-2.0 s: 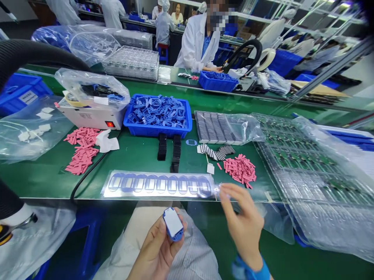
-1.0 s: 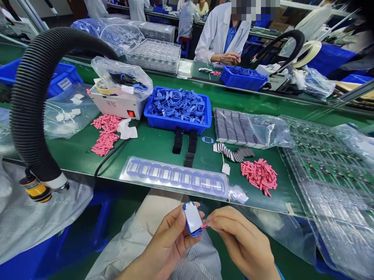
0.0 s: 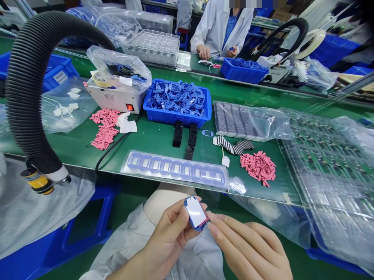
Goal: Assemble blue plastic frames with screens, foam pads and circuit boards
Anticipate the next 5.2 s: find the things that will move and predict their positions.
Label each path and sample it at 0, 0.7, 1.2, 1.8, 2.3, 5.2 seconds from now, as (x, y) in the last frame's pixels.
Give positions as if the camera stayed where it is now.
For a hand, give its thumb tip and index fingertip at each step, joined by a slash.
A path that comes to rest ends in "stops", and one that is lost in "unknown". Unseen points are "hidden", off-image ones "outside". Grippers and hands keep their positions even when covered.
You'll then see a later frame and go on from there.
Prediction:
blue plastic housing with screen and white backing: (196, 213) (212, 213) (205, 221) (189, 200) (189, 215) (233, 206)
small pink foam strip: (203, 223) (223, 223) (219, 233) (198, 201) hidden hidden
thin blue oval screen bezel: (207, 133) (207, 133) (207, 133) (207, 133) (207, 133) (283, 201)
left hand: (191, 207)/(198, 200) (208, 205)/(214, 198) (195, 225)/(204, 204) (189, 209)/(186, 185) (187, 225)/(196, 219) (233, 192)/(233, 191)
right hand: (228, 257)/(207, 230) (226, 236)/(224, 230) (209, 236)/(218, 216) (194, 210)/(197, 194) (191, 221)/(195, 213) (301, 207)/(293, 186)

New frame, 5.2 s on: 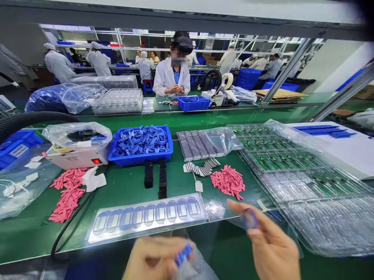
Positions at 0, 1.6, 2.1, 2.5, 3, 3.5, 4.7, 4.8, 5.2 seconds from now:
blue plastic housing with screen and white backing: (183, 254) outside outside outside outside outside (127, 257) stops
thin blue oval screen bezel: (250, 219) outside (79, 277) outside outside (111, 278) (175, 233) (174, 234) (177, 240)
left hand: (177, 240)/(189, 232) outside outside outside outside outside/(69, 277) (116, 255)/(127, 241) (117, 253)/(128, 238) (117, 249)/(128, 238)
right hand: (243, 228)/(235, 207) outside outside outside outside outside (167, 235)/(154, 236) (166, 234)/(152, 237) (167, 246)/(156, 232)

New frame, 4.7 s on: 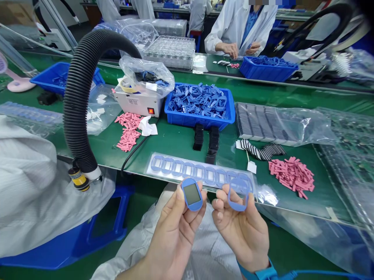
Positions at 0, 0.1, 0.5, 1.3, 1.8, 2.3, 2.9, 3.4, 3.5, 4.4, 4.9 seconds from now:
blue plastic housing with screen and white backing: (192, 194) (192, 192) (196, 193) (195, 202) (196, 205) (221, 203) (228, 223) (221, 221) (222, 220) (225, 221) (224, 228)
thin blue oval screen bezel: (238, 194) (237, 195) (246, 201) (202, 205) (200, 206) hidden hidden hidden hidden hidden hidden
left hand: (182, 189)/(191, 182) (182, 188)/(191, 181) (185, 185)/(196, 181) (195, 210)/(194, 191) (190, 215)/(197, 197) (216, 209)/(218, 199) (225, 226)/(226, 216) (230, 225)/(228, 220) (225, 222)/(227, 216) (212, 217)/(224, 224) (220, 226)/(220, 228)
right hand: (246, 193)/(225, 188) (246, 193)/(225, 189) (256, 204)/(233, 186) (201, 215)/(203, 191) (197, 214)/(199, 190) (218, 209)/(231, 195) (230, 222)/(225, 217) (223, 220)/(219, 215) (225, 218)/(220, 213) (219, 223)/(227, 212) (237, 229)/(230, 222)

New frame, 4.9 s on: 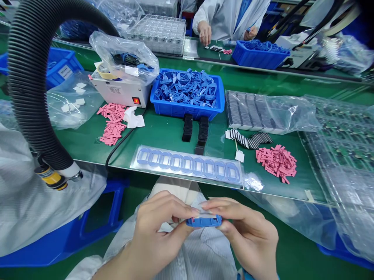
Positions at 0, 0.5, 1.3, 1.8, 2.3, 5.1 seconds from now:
blue plastic housing with screen and white backing: (204, 220) (198, 210) (198, 195) (204, 202) (201, 208) hidden
left hand: (201, 218)/(200, 220) (193, 211)/(192, 213) (191, 192)/(191, 198) (198, 205)/(202, 203) (196, 208)/(198, 203) unknown
right hand: (216, 220)/(210, 214) (207, 214)/(202, 210) (196, 200)/(204, 189) (199, 203)/(208, 203) (212, 206)/(205, 204) outside

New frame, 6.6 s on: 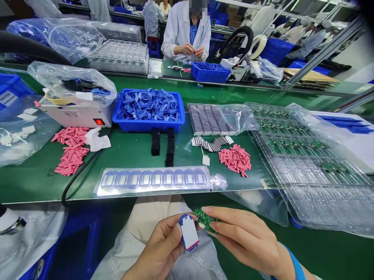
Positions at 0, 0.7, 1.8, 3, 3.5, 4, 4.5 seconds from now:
blue plastic housing with screen and white backing: (189, 232) (184, 223) (181, 230) (198, 233) (198, 240) (195, 227) (196, 223)
small pink foam strip: (192, 245) (190, 234) hidden hidden hidden hidden hidden
small green circuit board: (205, 220) (211, 211) (187, 231) (199, 240) (199, 245) (195, 233) (196, 228)
left hand: (183, 224)/(194, 216) (178, 219)/(187, 208) (185, 245)/(180, 218) (201, 240)/(199, 223) (197, 247)/(202, 229) (192, 233)/(195, 213) (187, 225)/(192, 211)
right hand: (216, 233)/(205, 228) (212, 222)/(206, 199) (194, 241)/(187, 222) (202, 236)/(202, 226) (200, 241)/(197, 237) (199, 224)/(197, 223) (202, 229)/(197, 215)

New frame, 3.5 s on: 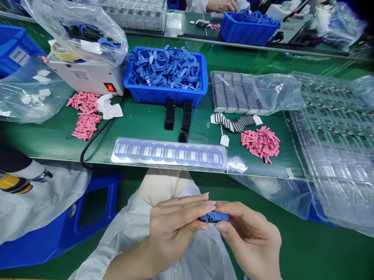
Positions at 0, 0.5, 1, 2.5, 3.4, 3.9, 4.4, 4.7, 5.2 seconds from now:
blue plastic housing with screen and white backing: (214, 217) (209, 203) (210, 199) (236, 76) hidden hidden hidden hidden hidden
small green circuit board: (214, 222) (208, 208) (210, 204) hidden hidden hidden hidden hidden hidden
piece of clear plastic film: hidden hidden hidden hidden (202, 116) (199, 126) (203, 134) (211, 134) (208, 134)
left hand: (211, 223)/(222, 208) (204, 208)/(210, 190) (200, 200)/(206, 187) unknown
right hand: (216, 218)/(212, 213) (214, 201)/(211, 199) (215, 206)/(211, 192) (250, 63)/(245, 65) (212, 105)/(212, 106) (201, 136)/(214, 137) (209, 129)/(217, 127) (225, 126)/(226, 125) (213, 129)/(211, 128)

